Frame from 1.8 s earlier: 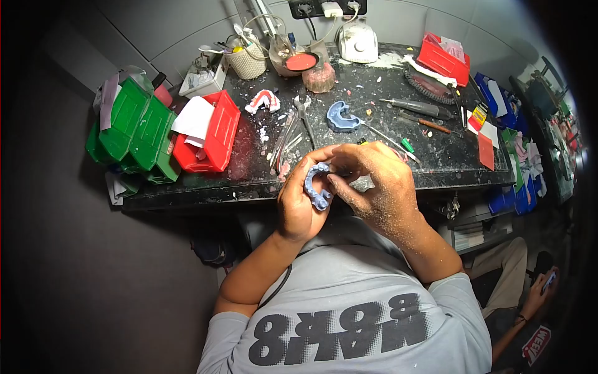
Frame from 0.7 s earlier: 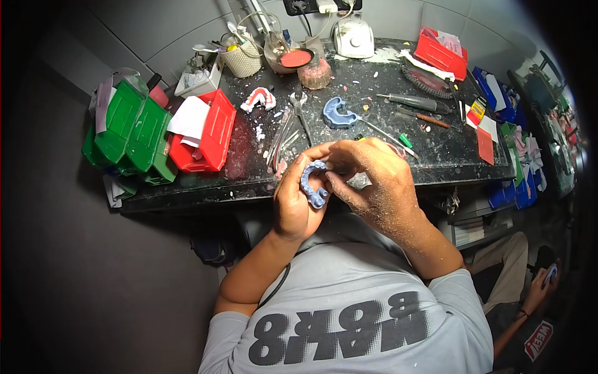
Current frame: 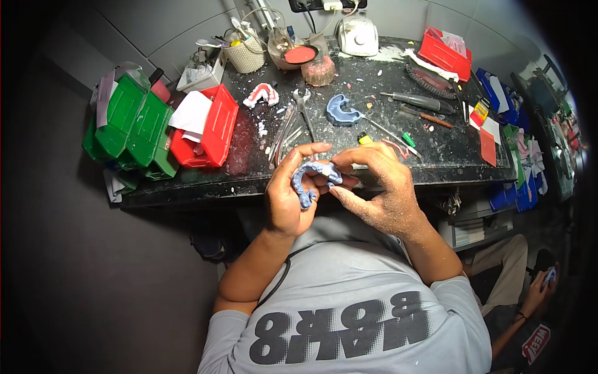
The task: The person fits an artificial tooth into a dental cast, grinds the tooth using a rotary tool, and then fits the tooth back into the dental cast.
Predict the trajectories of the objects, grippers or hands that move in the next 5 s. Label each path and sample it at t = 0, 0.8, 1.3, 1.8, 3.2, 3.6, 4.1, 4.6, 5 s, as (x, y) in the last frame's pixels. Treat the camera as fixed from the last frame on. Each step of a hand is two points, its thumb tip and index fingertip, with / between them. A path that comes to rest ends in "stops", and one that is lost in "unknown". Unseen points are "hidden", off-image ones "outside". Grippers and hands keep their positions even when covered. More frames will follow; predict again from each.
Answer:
blue dental cast with teeth: (312, 178) (314, 181) (325, 176) (341, 155) (338, 166) (341, 175) (344, 181) (344, 180) (349, 177)
small white artificial tooth: (326, 169) (331, 183) (338, 174) (333, 141) (320, 160) (322, 169) (321, 175) (321, 175) (326, 177)
left hand: (289, 149)/(327, 143) (285, 146)/(327, 158) (304, 161)/(332, 157) (339, 166)/(349, 159) (328, 180)/(346, 174) (308, 174)/(307, 142) (315, 178)/(324, 165) (311, 175)/(325, 164) (314, 179)/(327, 167)
right hand: (339, 190)/(342, 162) (338, 202)/(346, 187) (349, 192)/(354, 177) (368, 145)/(362, 134) (362, 169)/(357, 149) (362, 179)/(361, 157) unknown

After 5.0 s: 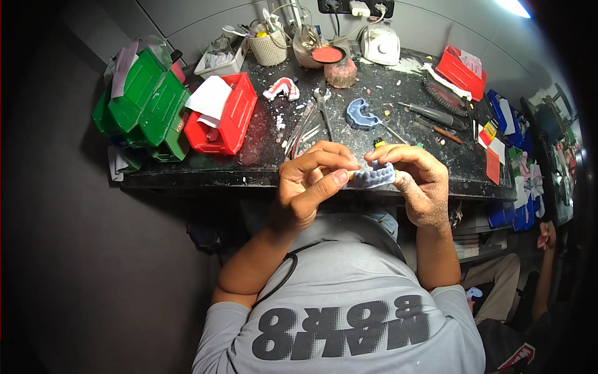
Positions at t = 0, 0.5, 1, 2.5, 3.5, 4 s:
blue dental cast with teeth: (371, 177) (370, 184) (367, 184) (365, 178) (352, 184) (354, 187)
small white artificial tooth: (351, 174) (356, 184) (352, 182) (348, 166) (364, 168) (367, 172)
left hand: (337, 176)/(351, 165) (344, 188)/(356, 178) (341, 185)/(353, 176) (342, 170)/(344, 150) (342, 185)/(352, 157) (346, 187)/(355, 157)
right hand: (390, 176)/(382, 159) (391, 176)/(377, 164) (388, 180)/(374, 166) (378, 184)/(382, 167) (366, 178)/(365, 154) (369, 178)/(368, 162)

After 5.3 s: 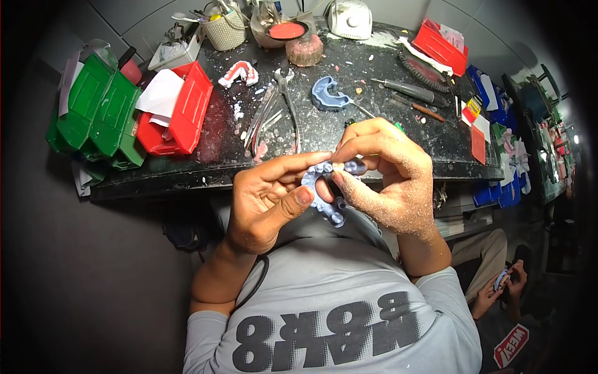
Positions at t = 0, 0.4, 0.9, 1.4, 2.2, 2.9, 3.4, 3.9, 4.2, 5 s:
blue dental cast with teeth: (322, 187) (321, 187) (321, 187) (321, 187) (324, 179) (305, 141) stops
small white artificial tooth: (338, 166) (337, 167) (337, 167) (337, 167) (336, 168) (348, 138) (322, 151) (277, 134) (264, 135) (265, 166)
gray rotary tool handpiece: (411, 91) (411, 91) (411, 91) (411, 91) (411, 91) (411, 91) (411, 91) (400, 88) (390, 95) (300, 167)
left hand: (311, 187)/(324, 150) (310, 189)/(323, 151) (311, 190)/(324, 152) (311, 189)/(324, 151) (323, 205)/(318, 155) (300, 149)/(297, 125) (319, 152)/(319, 137) (278, 136)/(276, 120) (264, 137)/(264, 124) (270, 173)/(255, 157)
right hand: (343, 172)/(338, 153) (341, 172)/(337, 151) (340, 173)/(339, 151) (341, 175)/(339, 153) (343, 183)/(347, 161) (352, 142)/(350, 130) (327, 147)/(325, 143) (396, 89)/(402, 80) (401, 71)/(398, 57) (269, 192)/(316, 165)

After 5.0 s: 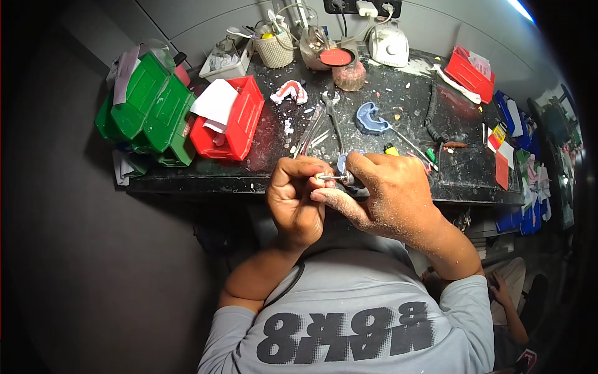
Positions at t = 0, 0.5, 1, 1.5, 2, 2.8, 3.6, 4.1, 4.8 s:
left hand: (324, 183)/(311, 168) (326, 179)/(320, 169) (325, 177)/(319, 169) (328, 179)/(318, 169) (326, 179)/(318, 168) (328, 180)/(318, 169) (329, 179)/(317, 167) (324, 172)/(323, 170) (332, 178)/(320, 166)

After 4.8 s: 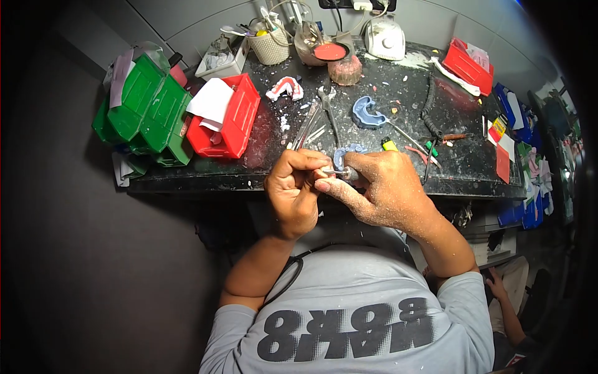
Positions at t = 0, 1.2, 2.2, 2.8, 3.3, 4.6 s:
blue dental cast with teeth: (346, 153) (346, 153) (357, 163) (366, 181) (373, 182) (334, 158)
small white artificial tooth: (325, 170) (330, 157) hidden hidden hidden hidden
gray rotary tool handpiece: (356, 174) (424, 103) (440, 106) stops
left hand: (327, 173)/(314, 162) (328, 158)/(330, 145) (363, 184)/(351, 141) (374, 201)/(364, 157) (372, 199)/(371, 172) (321, 151)/(318, 134)
right hand: (322, 189)/(357, 184) (425, 102)/(427, 99) (383, 162)/(385, 151) (383, 173)/(386, 159) (387, 180)/(391, 165) (382, 147)/(383, 136)

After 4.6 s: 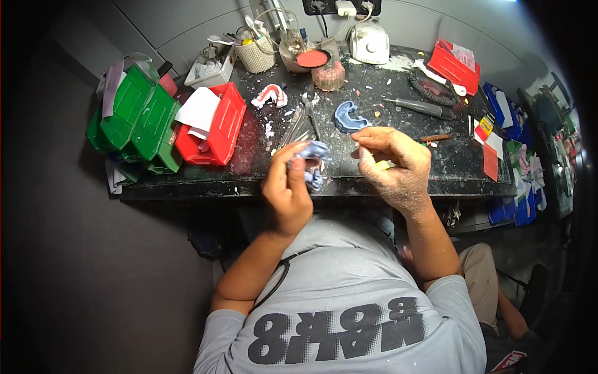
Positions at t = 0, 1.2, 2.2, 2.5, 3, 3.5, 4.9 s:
blue dental cast with teeth: (313, 163) (332, 181) (334, 187) (335, 187) (337, 186) (339, 179) (320, 178)
small white artificial tooth: hidden hidden hidden hidden hidden (341, 181) (326, 178)
left hand: (301, 156)/(298, 140) (337, 192)/(330, 156) (345, 208)/(329, 160) (348, 211)/(330, 164) (350, 212)/(329, 166) (345, 199)/(329, 163) (331, 190)/(302, 168)
right hand: (361, 151)/(361, 140) (353, 176)/(349, 152) (354, 182)/(353, 162) (352, 182)/(355, 163) (353, 180)/(354, 158) (354, 183)/(358, 157) (345, 182)/(334, 175)

